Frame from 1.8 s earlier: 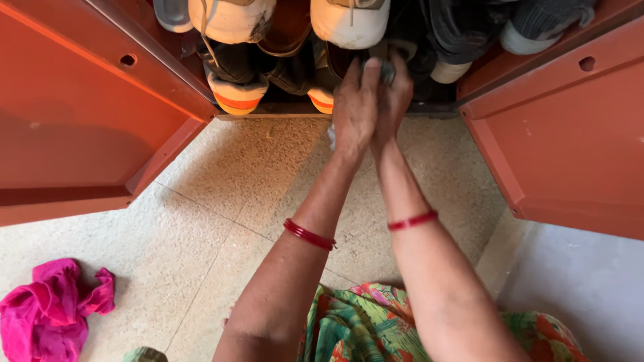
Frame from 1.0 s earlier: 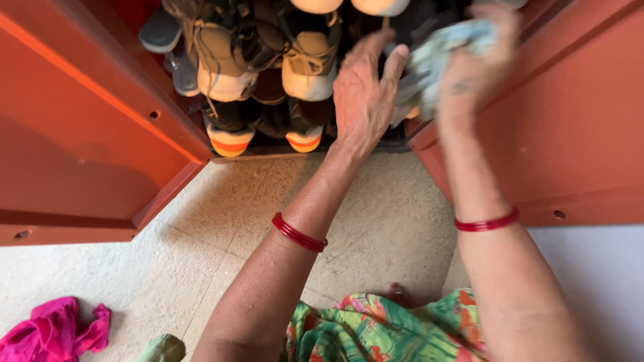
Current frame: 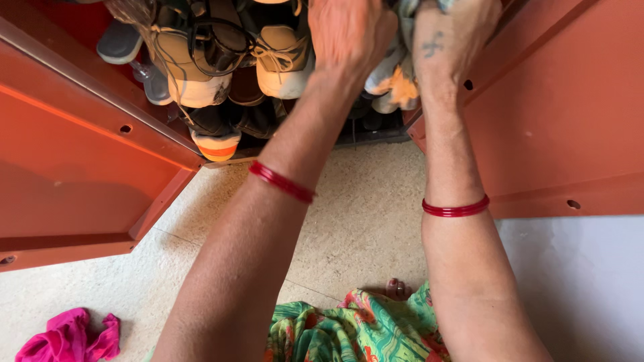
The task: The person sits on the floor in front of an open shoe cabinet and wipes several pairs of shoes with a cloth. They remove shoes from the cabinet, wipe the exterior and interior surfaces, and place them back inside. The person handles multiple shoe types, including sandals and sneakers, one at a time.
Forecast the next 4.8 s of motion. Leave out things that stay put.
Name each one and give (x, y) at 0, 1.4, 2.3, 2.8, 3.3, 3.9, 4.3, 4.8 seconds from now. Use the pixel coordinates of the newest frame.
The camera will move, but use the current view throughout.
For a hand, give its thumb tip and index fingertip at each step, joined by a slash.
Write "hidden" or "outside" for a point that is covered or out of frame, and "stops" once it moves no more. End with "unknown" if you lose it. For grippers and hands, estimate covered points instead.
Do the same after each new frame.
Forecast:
pale blue floral cloth: (396, 70) (378, 102) (329, 72) (328, 76) (322, 76) (266, 94) (256, 95) (285, 44)
left hand: (369, 10)/(368, 18) outside/(376, 6) (265, 19)/(249, 43) unknown
right hand: outside (392, 9)/(395, 1) (341, 30)/(347, 24) (336, 21)/(349, 42) (326, 15)/(351, 47) (257, 41)/(264, 61) (257, 42)/(244, 17) outside

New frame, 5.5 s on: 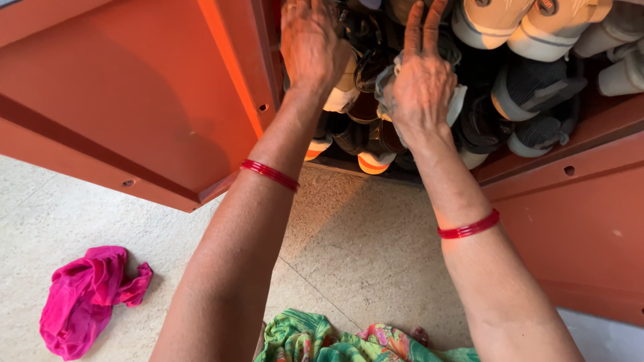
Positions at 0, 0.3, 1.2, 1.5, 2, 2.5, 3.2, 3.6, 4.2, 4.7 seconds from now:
pale blue floral cloth: (390, 88) (387, 101) (421, 153) (409, 165) (487, 170) (502, 148) (451, 153) (417, 144) (436, 152) (426, 143)
olive sneaker with white sole: (404, 108) (404, 108) (418, 76) (422, 75) (430, 80) (415, 96) (437, 79) (428, 89) (446, 98) (432, 87)
olive sneaker with white sole: (344, 80) (344, 80) (332, 45) (333, 56) (341, 79) stops
black strappy sandal: (370, 62) (370, 62) (370, 62) (370, 62) (370, 62) (370, 62) (370, 62) (386, 85) (396, 93) (384, 92)
left hand: (322, 32)/outside (303, 18)/outside (332, 75)/(344, 22) (354, 93)/(354, 42) (444, 129)/(450, 116) (478, 151)/(460, 104) (418, 107)/(442, 69) (381, 100)/(370, 68) (381, 97)/(379, 60) (371, 105)/(373, 79)
right hand: (406, 77)/(423, 5) (414, 78)/(408, 11) (425, 119)/(433, 66) (422, 141)/(434, 86) (521, 154)/(551, 131) (541, 117)/(551, 104) (477, 128)/(480, 105) (426, 117)/(434, 87) (459, 114)/(469, 104) (442, 103)/(461, 67)

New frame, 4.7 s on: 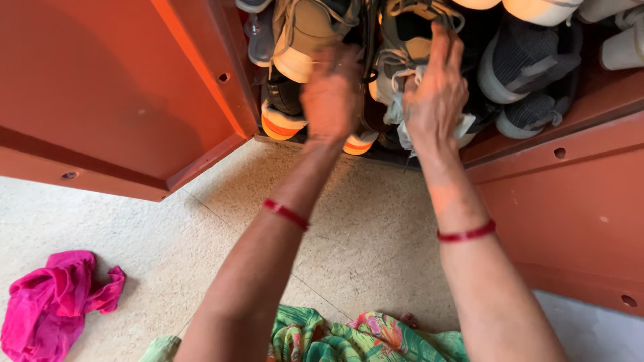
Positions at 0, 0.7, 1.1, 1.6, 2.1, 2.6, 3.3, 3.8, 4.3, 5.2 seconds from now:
pale blue floral cloth: (404, 111) (322, 128) (332, 132) (340, 106) (364, 103) (373, 154) (373, 186) (381, 219) (335, 239) (354, 215)
olive sneaker with white sole: (307, 35) (316, 34) (311, 30) (290, 21) (310, 70) stops
left hand: (345, 72)/(345, 41) (319, 48)/(288, 33) (320, 13)/outside (294, 44)/(299, 79) (309, 80)/(313, 73) (319, 127)/(330, 112) (365, 160)/(367, 140) (382, 163)/(376, 164) (376, 162)/(371, 157) (350, 157)/(353, 142)
right hand: (421, 65)/(439, 23) (339, 97)/(328, 46) (336, 88)/(331, 47) (364, 66)/(352, 52) (488, 113)/(472, 100) (433, 201)/(444, 153) (413, 166)/(412, 152) (404, 184)/(415, 188) (366, 205)/(370, 182) (387, 198)/(419, 135)

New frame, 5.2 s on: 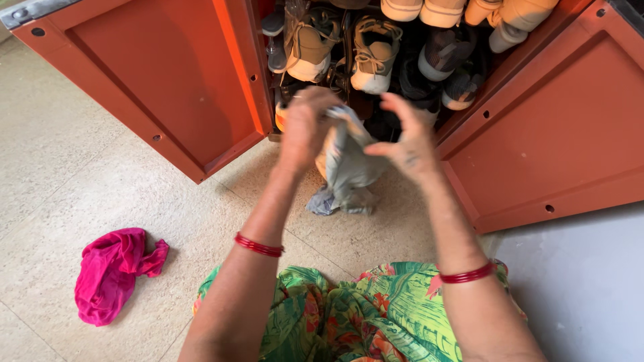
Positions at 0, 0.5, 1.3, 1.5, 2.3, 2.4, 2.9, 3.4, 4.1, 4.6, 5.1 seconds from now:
pale blue floral cloth: (345, 163) (359, 163) (347, 148) (342, 162) (410, 140) (410, 141) (336, 178) (347, 166) (340, 174) (343, 169) (359, 159)
left hand: (339, 118)/(341, 106) (375, 141)/(363, 113) (363, 120)/(359, 114) (360, 124)/(355, 109) (299, 143)/(299, 140) (293, 138)/(290, 136) (342, 137)/(355, 127) (340, 130)/(337, 126) (353, 125)/(341, 122) (353, 139)/(352, 133) (341, 171)/(339, 148)
right hand: (369, 148)/(387, 99) (391, 109)/(386, 111) (365, 131)/(361, 116) (366, 130)/(361, 132) (514, 92)/(507, 91) (510, 95)/(503, 94) (366, 142)/(362, 142) (372, 118)/(371, 129) (350, 132)/(347, 130) (357, 132)/(350, 129) (406, 114)/(395, 107)

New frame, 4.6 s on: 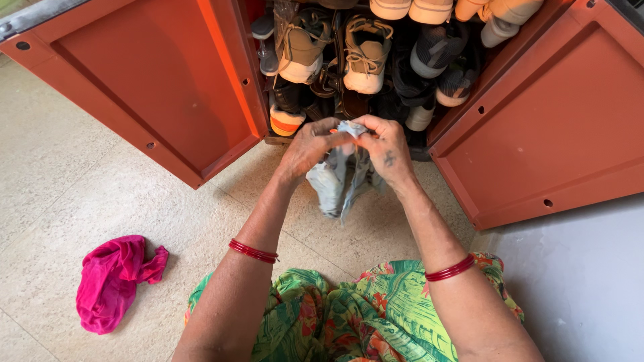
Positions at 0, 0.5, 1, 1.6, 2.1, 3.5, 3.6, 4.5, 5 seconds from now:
pale blue floral cloth: (340, 171) (356, 161) (389, 134) (348, 131) (330, 146) (365, 145) (367, 143) (349, 146) (346, 134)
left hand: (348, 141)/(348, 135) (339, 173)/(336, 150) (305, 146)/(306, 138) (264, 88)/(261, 92) (224, 105)/(226, 104) (334, 124)/(317, 102) (345, 141)/(333, 115) (319, 130)/(298, 97) (318, 115)/(307, 105)
right hand: (352, 134)/(345, 130) (401, 114)/(389, 108) (467, 97)/(464, 93) (459, 104)/(453, 83) (427, 125)/(421, 123) (398, 118)/(394, 109) (406, 120)/(403, 106) (378, 132)/(400, 111) (372, 138)/(383, 130)

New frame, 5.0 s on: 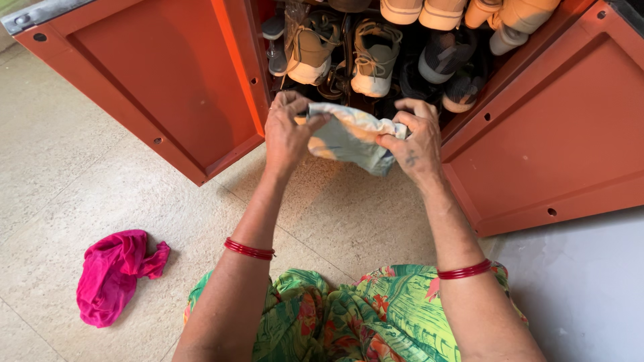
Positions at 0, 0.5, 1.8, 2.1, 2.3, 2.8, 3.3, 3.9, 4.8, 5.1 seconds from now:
pale blue floral cloth: (352, 136) (336, 156) (378, 131) (394, 114) (380, 112) (349, 127) (366, 132) (408, 119) (378, 120) (383, 120)
left hand: (325, 116)/(315, 106) (319, 102)/(314, 106) (353, 151)/(349, 129) (318, 126)/(309, 103) (338, 119)/(314, 106) (335, 126)/(332, 120) (367, 164)/(380, 146) (344, 140)/(351, 135) (364, 126)/(366, 124) (350, 115)/(349, 96)
right hand: (379, 141)/(390, 132) (363, 170)/(346, 134) (399, 130)/(398, 99) (410, 118)/(417, 87) (390, 123)/(397, 90) (388, 134)/(402, 113) (378, 133)/(372, 131) (412, 125)/(416, 111) (380, 127)/(382, 112) (383, 125)/(394, 104)

